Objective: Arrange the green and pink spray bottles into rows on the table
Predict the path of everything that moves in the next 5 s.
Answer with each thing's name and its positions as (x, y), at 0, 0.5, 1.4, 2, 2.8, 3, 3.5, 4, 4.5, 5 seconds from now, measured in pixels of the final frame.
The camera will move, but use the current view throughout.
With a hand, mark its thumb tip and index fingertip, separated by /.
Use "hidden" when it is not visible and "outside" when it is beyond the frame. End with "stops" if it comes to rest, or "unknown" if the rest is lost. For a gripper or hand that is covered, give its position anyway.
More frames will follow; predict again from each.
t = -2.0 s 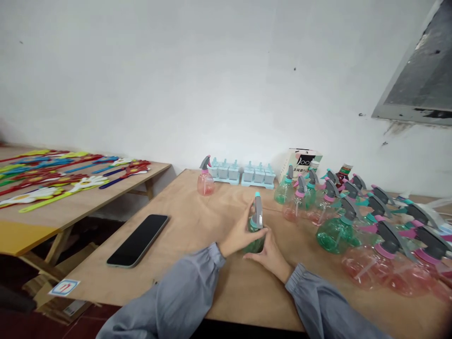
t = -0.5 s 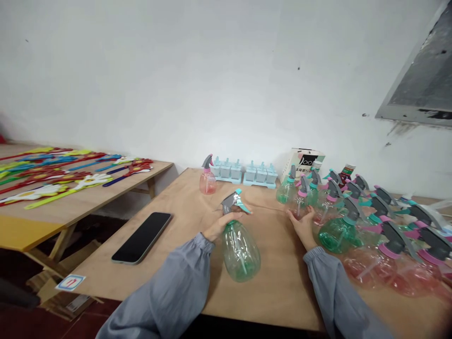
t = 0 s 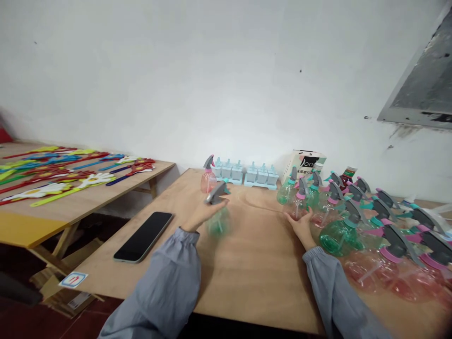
green spray bottle: (218, 216) (198, 194) stops
pink spray bottle: (298, 205) (281, 212) (250, 229) (235, 233) (233, 233) (234, 236) (233, 233) (234, 233) (183, 216) (189, 212)
green spray bottle: (287, 191) (287, 191) (287, 191) (287, 190) (281, 224) (281, 224) stops
left hand: (229, 202)/(227, 193) (207, 180)/(204, 177) (258, 223)/(254, 195) (247, 218)/(248, 207) (237, 209)/(235, 209) (236, 210)/(234, 209) (236, 207)/(235, 203) (239, 204)/(234, 208) (193, 191)/(187, 188) (199, 189)/(191, 184)
right hand: (284, 213)/(307, 206) (268, 224)/(286, 209) (245, 244)/(252, 224) (279, 183)/(297, 183) (273, 230)/(289, 216) (273, 230)/(288, 216) (272, 231)/(287, 217) stops

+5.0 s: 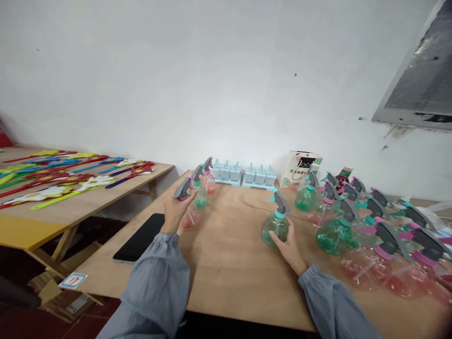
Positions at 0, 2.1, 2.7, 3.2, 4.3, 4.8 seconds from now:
green spray bottle: (275, 226) (241, 251) (239, 257) (243, 247) (170, 235) (170, 232)
pink spray bottle: (369, 263) (280, 222) (275, 215) (276, 214) (274, 219) (263, 228)
left hand: (197, 190)/(189, 185) (242, 219)/(247, 209) (247, 229)/(251, 223) (243, 218)/(244, 216) (180, 209)/(173, 207) (248, 225)/(238, 203)
right hand: (270, 230)/(282, 217) (273, 216)/(280, 209) (267, 216)/(281, 206) (265, 221)/(280, 206) (266, 227)/(276, 212) (258, 237)/(265, 218)

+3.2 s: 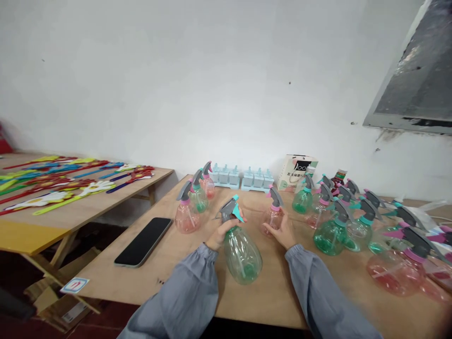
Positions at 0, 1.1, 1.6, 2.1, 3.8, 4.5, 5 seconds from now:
green spray bottle: (242, 248) (171, 238) stops
pink spray bottle: (273, 216) (272, 221) (261, 229) (246, 230) (229, 232) (228, 217) (227, 185)
green spray bottle: (331, 234) (331, 234) (331, 234) (333, 234) (282, 225) (280, 226) (268, 226)
left hand: (241, 219)/(242, 218) (180, 212)/(174, 210) (246, 226)/(237, 206) (247, 209)/(246, 203) (238, 213)/(234, 206) (236, 227)/(227, 212) (235, 186)/(228, 181)
right hand: (263, 223)/(277, 208) (264, 229)/(274, 214) (256, 239)/(263, 220) (325, 224)/(347, 220) (274, 229)/(288, 217) (272, 230)/(287, 216) (262, 237)/(277, 216)

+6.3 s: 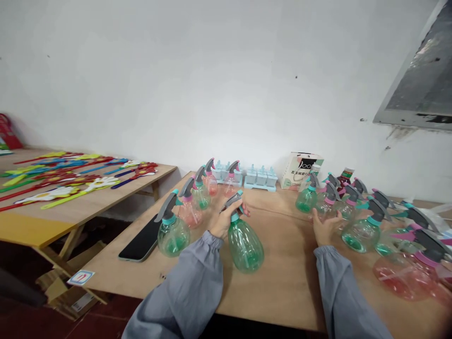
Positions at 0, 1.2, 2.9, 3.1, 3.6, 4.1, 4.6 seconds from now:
green spray bottle: (244, 240) (231, 227) (230, 194) stops
pink spray bottle: (325, 209) (313, 209) (258, 235) (248, 236) (245, 237) (244, 242) (243, 248)
green spray bottle: (307, 196) (307, 196) (307, 196) (307, 196) (295, 202) (283, 225) (282, 225)
left hand: (244, 201)/(244, 210) (247, 204)/(246, 202) (273, 223)/(263, 202) (261, 213)/(256, 203) (251, 206)/(254, 199) unknown
right hand: (313, 208)/(335, 209) (300, 212)/(320, 208) (254, 251)/(265, 229) (292, 204)/(299, 202) (291, 194)/(305, 194) (279, 221)/(287, 213) (278, 222)/(285, 214)

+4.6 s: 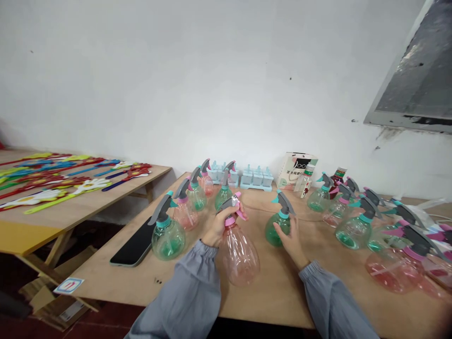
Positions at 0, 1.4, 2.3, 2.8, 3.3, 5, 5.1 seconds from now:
pink spray bottle: (239, 249) (224, 219) (226, 215) stops
green spray bottle: (278, 225) (276, 229) (264, 246) (253, 245) (245, 252) (228, 256) (215, 255)
pink spray bottle: (396, 265) (396, 265) (396, 265) (401, 263) hidden (283, 222) (283, 221)
left hand: (241, 206)/(241, 213) (235, 197)/(222, 186) (273, 231)/(266, 213) (266, 219)/(261, 213) (255, 213)/(257, 217) (246, 227)/(244, 219) (230, 223)/(226, 219)
right hand: (275, 222)/(281, 214) (273, 225)/(279, 216) (269, 254)/(277, 231) (380, 243)/(438, 248) unknown

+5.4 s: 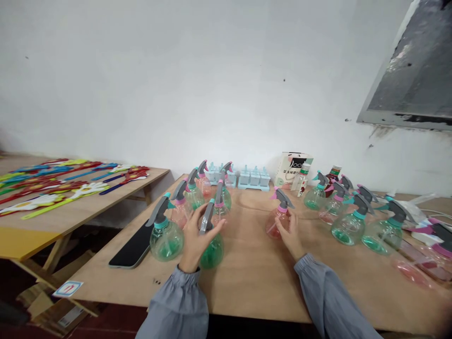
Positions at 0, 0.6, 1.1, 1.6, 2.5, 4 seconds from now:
pink spray bottle: (279, 219) (272, 228) (261, 237) (262, 238) (261, 235) (263, 211)
green spray bottle: (350, 224) (350, 224) (352, 224) (328, 223) (302, 220) (300, 219)
left hand: (222, 217)/(211, 204) (285, 230)/(267, 202) (261, 202)/(254, 196) (259, 203)/(257, 199) (258, 205)/(255, 210) (266, 219)/(255, 203)
right hand: (276, 218)/(284, 208) (260, 236)/(264, 221) (344, 217)/(364, 217) (326, 216)/(338, 216) (302, 216)/(309, 211) (301, 216)/(307, 210)

